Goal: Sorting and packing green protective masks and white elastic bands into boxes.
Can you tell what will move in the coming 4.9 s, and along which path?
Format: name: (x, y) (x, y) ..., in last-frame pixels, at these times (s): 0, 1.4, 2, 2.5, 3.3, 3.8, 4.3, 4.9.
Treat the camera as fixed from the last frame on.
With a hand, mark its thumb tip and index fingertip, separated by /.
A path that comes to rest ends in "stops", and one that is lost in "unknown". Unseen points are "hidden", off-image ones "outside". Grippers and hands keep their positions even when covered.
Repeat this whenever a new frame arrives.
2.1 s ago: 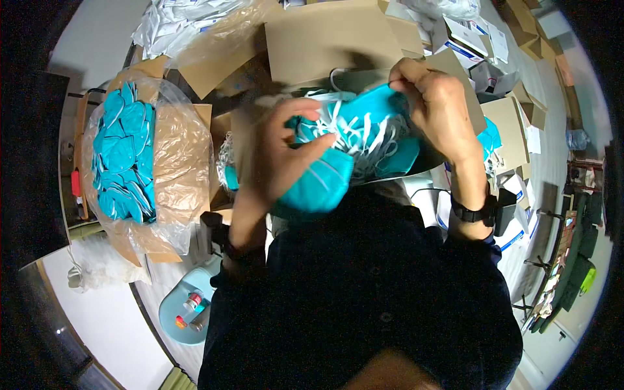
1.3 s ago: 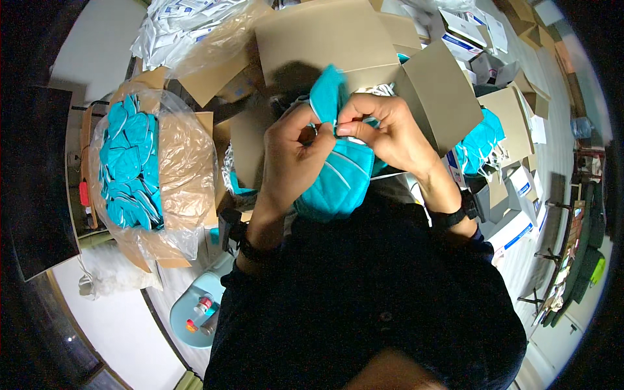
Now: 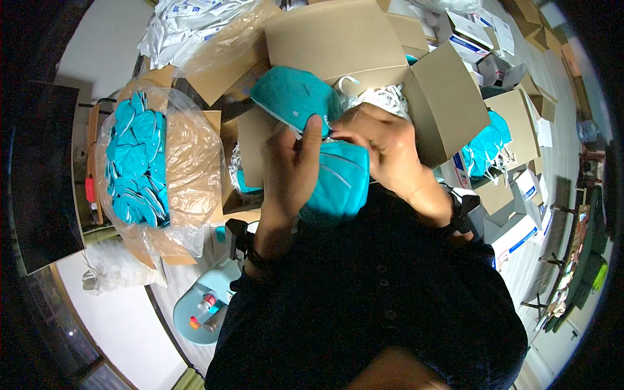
stack of teal masks: (336, 182) (312, 155) (313, 177) (202, 160) (309, 192) (305, 183) (334, 187) (332, 188)
teal folded mask: (295, 97) (295, 68) (294, 81) (162, 122) hidden hidden hidden hidden
teal folded mask: hidden hidden hidden hidden (312, 107) (301, 100) (322, 97) (312, 94)
left hand: (318, 120)/(315, 128) (288, 100)/(283, 111) (294, 116)/(290, 127) (161, 145)/(170, 139) (306, 128)/(303, 135) (278, 120)/(274, 131) (328, 135)/(309, 122) (328, 131)/(315, 132)
right hand: (344, 137)/(343, 130) (333, 105)/(346, 96) (312, 130)/(316, 116) (338, 172)/(332, 173) (338, 117)/(337, 110) (373, 125)/(358, 110) (329, 121)/(331, 118) (329, 124)/(331, 120)

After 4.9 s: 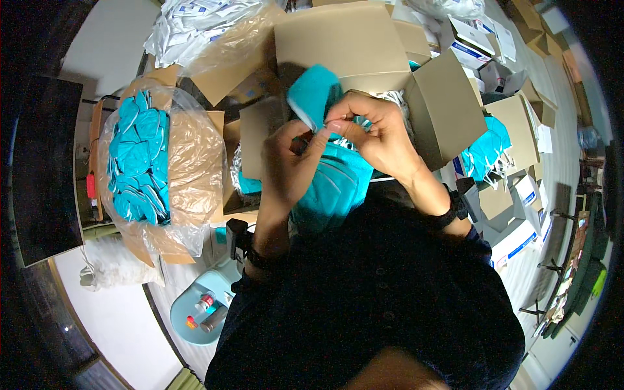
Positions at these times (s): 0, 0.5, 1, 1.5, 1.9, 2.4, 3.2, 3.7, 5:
stack of teal masks: (333, 189) (330, 202) (320, 198) (326, 191) (333, 198) (292, 202) (323, 192) (336, 186) (292, 195)
teal folded mask: (315, 96) (320, 120) (296, 106) (290, 104) (294, 118) (336, 124) (337, 111) (316, 106) (277, 114)
left hand: (330, 133)/(317, 133) (319, 149)/(305, 160) (301, 130)/(295, 125) (293, 126)/(289, 126) (299, 136)/(290, 129) (289, 154)/(298, 134) (326, 139)/(315, 131) (326, 134)/(313, 145) (267, 148)/(256, 148)
right hand: (332, 125)/(333, 121) (351, 91)/(353, 93) (339, 126)/(332, 99) (334, 133)/(338, 111) (350, 115)/(353, 114) (355, 107)/(350, 93) (345, 100)/(345, 96) (329, 132)/(336, 120) (382, 90)/(378, 73)

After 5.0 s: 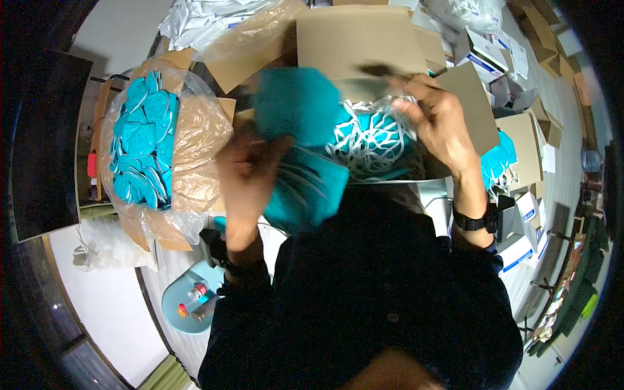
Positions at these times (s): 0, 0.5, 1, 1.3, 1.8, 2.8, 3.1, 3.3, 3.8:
stack of teal masks: (305, 189) (309, 168) (308, 125) (181, 158) (154, 170) hidden hidden hidden hidden
teal folded mask: (297, 105) (335, 112) hidden hidden hidden hidden hidden hidden hidden
teal folded mask: hidden hidden hidden hidden hidden (347, 115) (355, 115) (347, 98) (366, 86)
left hand: (284, 139)/(273, 138) (270, 100)/(275, 92) (291, 124)/(279, 108) (174, 159)/(165, 162) (175, 182)/(172, 178) (181, 146)/(171, 139) (323, 108)/(321, 95) (325, 102)/(319, 95) (322, 81)/(319, 74)
right hand: (402, 93)/(401, 77) (347, 99)/(348, 91) (311, 126)/(311, 93) (329, 116)/(324, 88) (400, 110)/(397, 101) (377, 106)/(371, 91) (384, 103)/(378, 90) (402, 105)/(394, 82) (401, 94)/(405, 88)

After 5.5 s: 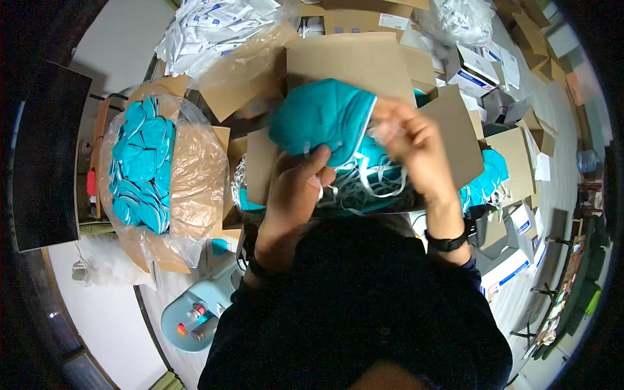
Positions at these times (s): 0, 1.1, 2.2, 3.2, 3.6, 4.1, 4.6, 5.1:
teal folded mask: (322, 119) (341, 122) (376, 163) (352, 139) (213, 97) (262, 191) (331, 210) (332, 220)
teal folded mask: hidden hidden hidden hidden (357, 152) (352, 151) (340, 129) (344, 152)
left hand: (329, 155)/(325, 157) (338, 145)/(356, 137) (341, 156)/(351, 148) (325, 142)/(318, 144) (216, 120)/(207, 112) (252, 141)/(265, 131) (339, 149)/(335, 154) (339, 165)/(330, 174)
right hand: (377, 121)/(370, 111) (348, 163)/(355, 154) (380, 145)/(378, 119) (360, 155)/(367, 168) (380, 196)/(372, 185) (365, 138)/(363, 131) (360, 138)/(365, 119) (378, 128)/(384, 128)

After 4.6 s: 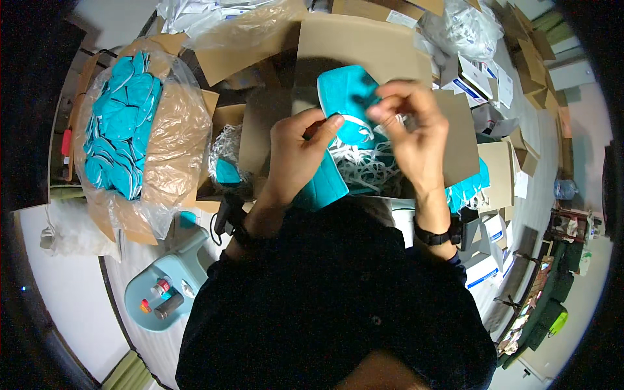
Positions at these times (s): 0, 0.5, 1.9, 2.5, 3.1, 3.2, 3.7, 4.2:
teal folded mask: (324, 185) (324, 196) (291, 202) (323, 197) (304, 187) (313, 190) (296, 189) (303, 176)
teal folded mask: (348, 102) (347, 127) (358, 124) (348, 108) (322, 92) (332, 94) (318, 109) (320, 110)
left hand: (341, 123)/(335, 128) (338, 139)/(327, 148) (322, 128)/(327, 116) (334, 130)/(327, 135) (288, 115)/(282, 115) (298, 118)/(293, 114) (283, 126)/(278, 118) (281, 119)/(277, 115)
right hand: (367, 114)/(376, 96) (382, 110)/(389, 111) (378, 124)/(382, 97) (347, 135)/(356, 127) (355, 135)/(366, 128) (335, 141)/(349, 133) (345, 155)/(345, 154) (366, 159)/(362, 156)

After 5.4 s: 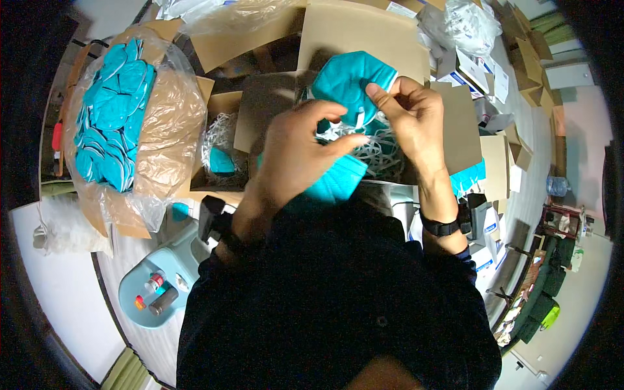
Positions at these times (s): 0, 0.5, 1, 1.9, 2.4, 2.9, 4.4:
teal folded mask: (352, 88) (322, 100) (340, 96) (314, 84) (312, 89) (369, 94) (230, 102)
small stack of teal masks: (333, 181) (340, 183) (346, 183) (340, 175) (305, 195) (316, 175) (228, 153)
left hand: (352, 136)/(341, 114) (348, 118)/(340, 122) (356, 117)/(348, 118) (348, 114)/(328, 96) (318, 120)/(318, 125) (329, 113)/(310, 99) (196, 103)/(207, 93)
right hand: (369, 92)/(378, 105) (352, 128)/(347, 117) (355, 128)/(366, 119) (351, 119)/(352, 121) (386, 100)/(382, 83) (382, 100)/(378, 109) (351, 117)/(361, 114)

